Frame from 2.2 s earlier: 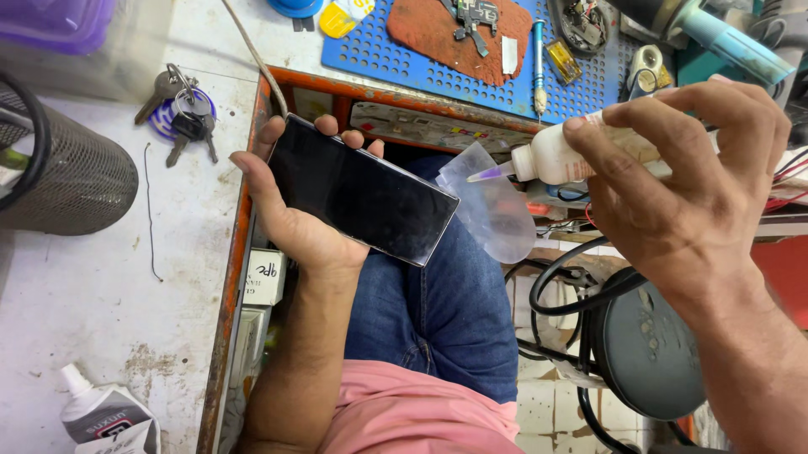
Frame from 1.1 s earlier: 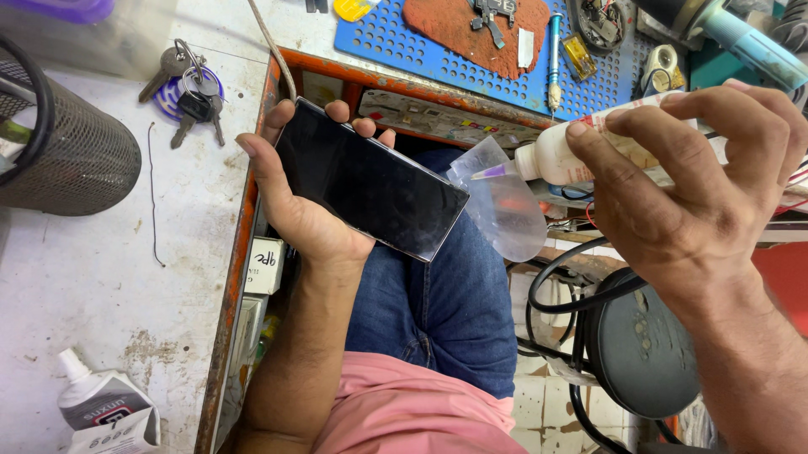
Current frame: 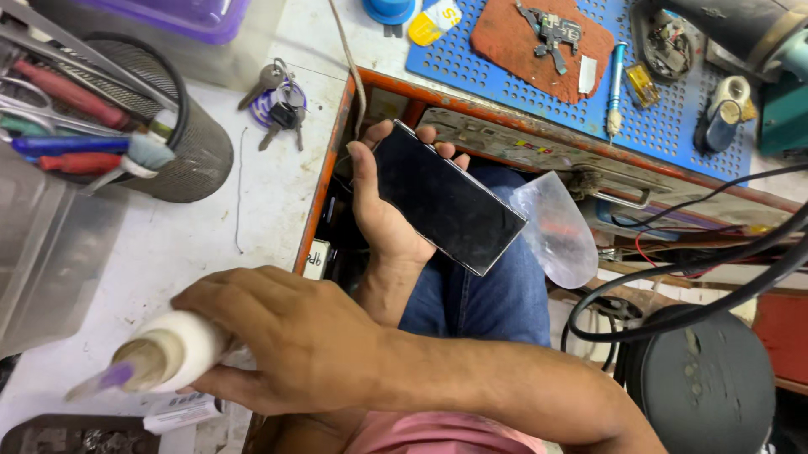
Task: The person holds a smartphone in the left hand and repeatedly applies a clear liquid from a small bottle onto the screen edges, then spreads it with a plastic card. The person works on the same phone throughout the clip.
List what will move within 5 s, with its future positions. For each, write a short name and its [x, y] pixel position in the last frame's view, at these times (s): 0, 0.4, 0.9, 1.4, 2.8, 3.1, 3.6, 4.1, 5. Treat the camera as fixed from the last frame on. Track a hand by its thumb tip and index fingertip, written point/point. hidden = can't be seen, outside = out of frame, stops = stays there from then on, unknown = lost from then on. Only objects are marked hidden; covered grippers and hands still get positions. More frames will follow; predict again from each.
black smartphone: [447, 199] [445, 204] [465, 232] [465, 232] [464, 241] [465, 244] [464, 246] [466, 248] [469, 254]
thin translucent plastic card: [555, 230] [542, 226] [540, 298] [533, 313] [531, 310] [532, 303] [530, 306] [525, 330] [524, 319]
white squeeze bottle with purple nozzle: [183, 347] [147, 370] stops
left hand: [349, 152]/[390, 126] [357, 153]/[398, 132] [400, 166]/[440, 160] [411, 167]/[447, 162] [420, 180]/[455, 175] [423, 188]/[455, 179] [422, 183]/[455, 177] [426, 192]/[455, 185] [432, 201]/[455, 190]
right hand: [184, 382]/[185, 303] [512, 223]/[546, 175] [535, 267]/[530, 263] [528, 279]/[527, 272] [518, 286]/[520, 280] [516, 279]/[517, 276] [512, 281]/[514, 280] [519, 296]/[520, 292] [523, 282]/[525, 280]

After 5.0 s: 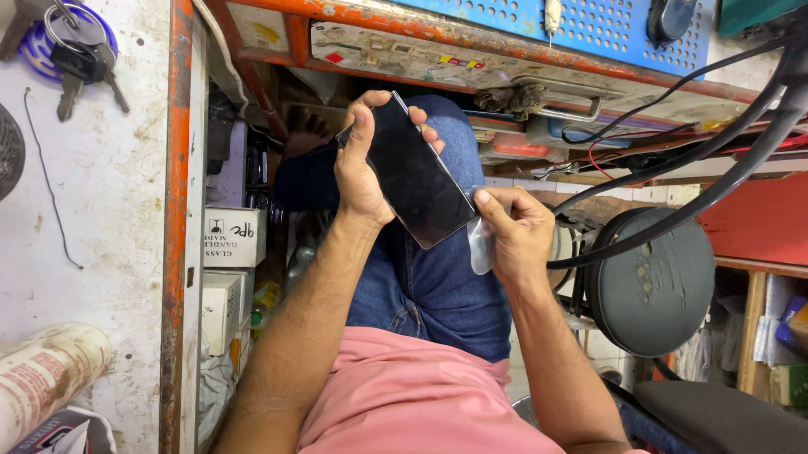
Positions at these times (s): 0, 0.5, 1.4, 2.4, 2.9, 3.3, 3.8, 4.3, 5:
black smartphone: [410, 170] [411, 172] [413, 176] [418, 182] stops
thin translucent plastic card: [484, 235] [482, 234] [476, 249] [472, 254] [489, 237] [489, 232] [488, 232] [486, 220] [487, 229]
left hand: [354, 110]/[384, 94] [348, 109]/[384, 97] [357, 115]/[389, 100] [357, 119]/[393, 103] [360, 119]/[399, 103] [364, 119]/[400, 102] [369, 125]/[403, 110] [372, 121]/[405, 107] [362, 122]/[402, 113]
right hand: [479, 196]/[481, 193] [476, 198]/[477, 199] [480, 209]/[482, 206] [480, 218]/[476, 212] [475, 204]/[475, 193] [470, 205]/[472, 198] [468, 208]/[470, 202] [462, 202]/[464, 199] [481, 230]/[481, 220]

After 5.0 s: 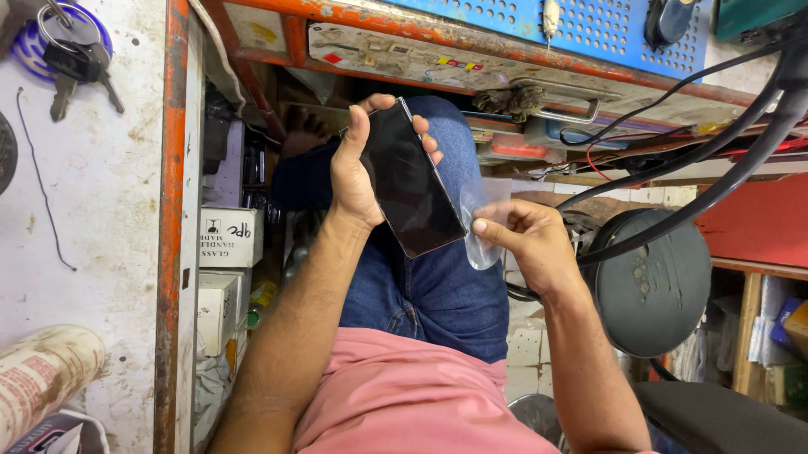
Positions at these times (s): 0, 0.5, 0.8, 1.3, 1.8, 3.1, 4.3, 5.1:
black smartphone: [408, 178] [406, 178] [406, 178] [405, 175] [405, 176] [409, 181] [406, 182] [386, 158]
thin translucent plastic card: [484, 223] [478, 211] [488, 219] [476, 209] [476, 207] [474, 196] [473, 206] [448, 153]
left hand: [348, 105]/[392, 96] [347, 103]/[388, 95] [350, 108]/[389, 99] [351, 104]/[389, 94] [352, 109]/[389, 97] [362, 112]/[398, 102] [353, 111]/[393, 104] [304, 82]/[352, 73]
right hand: [477, 225]/[477, 213] [473, 218]/[475, 208] [473, 229]/[480, 217] [465, 215]/[473, 199] [463, 221]/[465, 216] [459, 215]/[462, 211] [456, 219]/[459, 211] [277, 329]/[274, 206]

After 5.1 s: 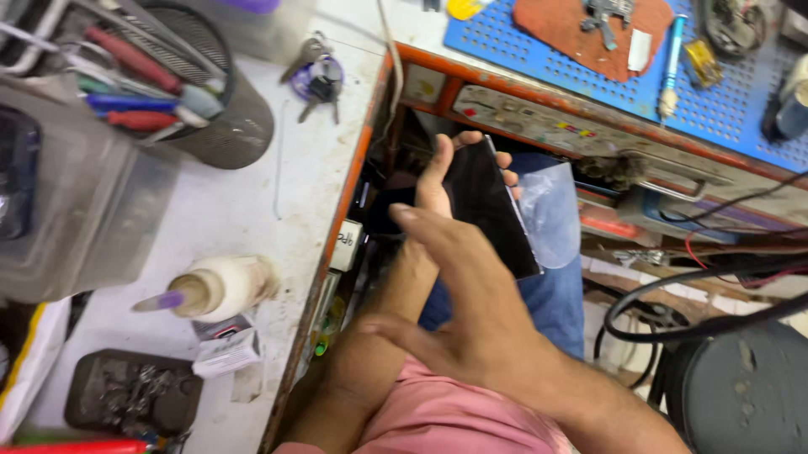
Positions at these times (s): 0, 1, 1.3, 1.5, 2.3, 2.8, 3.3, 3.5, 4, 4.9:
black smartphone: [490, 208] [476, 202] [482, 199] [482, 199] [477, 204] [473, 208] [477, 202] [481, 205] [498, 221] [516, 234]
thin translucent plastic card: [549, 214] [546, 180] [551, 175] [552, 177] [545, 184] [544, 187] [537, 188] [543, 191] [561, 229] [566, 264]
white squeeze bottle with purple nozzle: [225, 286] [733, 190] [733, 182] [727, 185] [710, 197] [705, 188] [283, 232] [260, 245] [219, 275] [219, 275]
left hand: [437, 135]/[477, 134] [393, 128]/[440, 118] [400, 120]/[448, 111] [399, 121]/[448, 112] [395, 127]/[442, 118] [395, 131]/[440, 123] [406, 134]/[441, 125] [416, 134]/[454, 125] [451, 144]/[489, 145] [492, 158]/[522, 165]
right hand: [379, 327]/[415, 221] [778, 201]/[722, 171] [755, 176]/[713, 161] [755, 185]/[707, 167] [722, 206]/[692, 184] [705, 197]/[721, 152] [277, 290]/[289, 192] [253, 282]/[256, 204] [579, 219]/[581, 199] [553, 284]/[555, 282]

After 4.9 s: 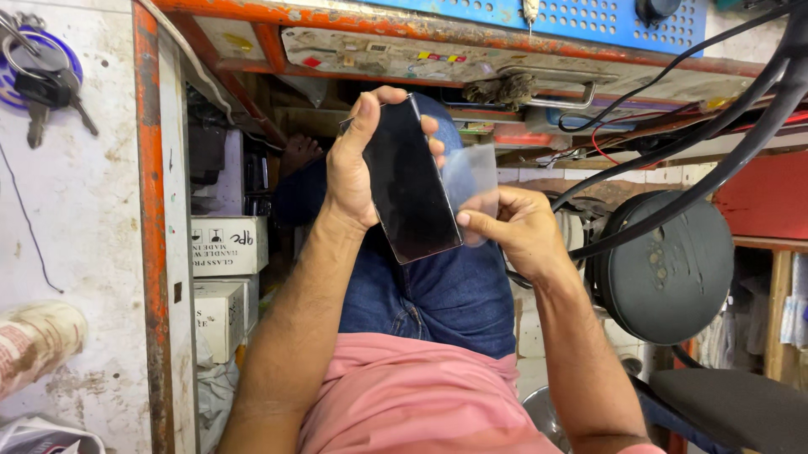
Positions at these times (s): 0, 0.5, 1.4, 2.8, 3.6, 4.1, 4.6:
thin translucent plastic card: [471, 193] [503, 199] [491, 207] [486, 210] [477, 200] stops
left hand: [355, 98]/[393, 98] [334, 103]/[381, 99] [339, 103]/[384, 102] [342, 106]/[387, 105] [346, 111]/[389, 107] [351, 115]/[389, 110] [358, 120]/[393, 114]
right hand: [463, 218]/[465, 214] [481, 222]/[489, 205] [470, 229]/[477, 217] [468, 231]/[475, 219] [459, 226]/[462, 214] [457, 223]/[464, 212] [457, 227]/[466, 208]

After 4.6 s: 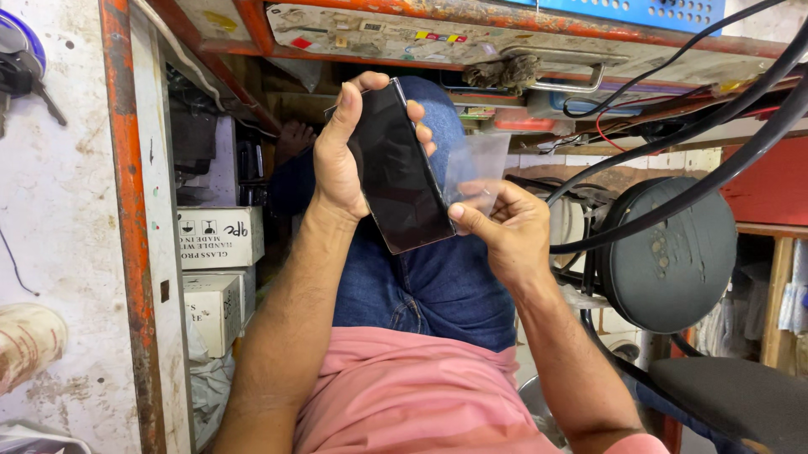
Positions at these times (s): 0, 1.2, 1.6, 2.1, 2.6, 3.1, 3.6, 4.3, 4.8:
thin translucent plastic card: [475, 178] [475, 184] [478, 181] [474, 175] [486, 189] [480, 211] [470, 173] [471, 176] [474, 179]
right hand: [454, 210]/[463, 189] [451, 205]/[459, 188] [453, 206]/[461, 187] [460, 206]/[466, 185] [462, 211]/[472, 200] [460, 218]/[469, 209] [459, 203]/[465, 192] [451, 200]/[455, 198] [452, 203]/[459, 201]

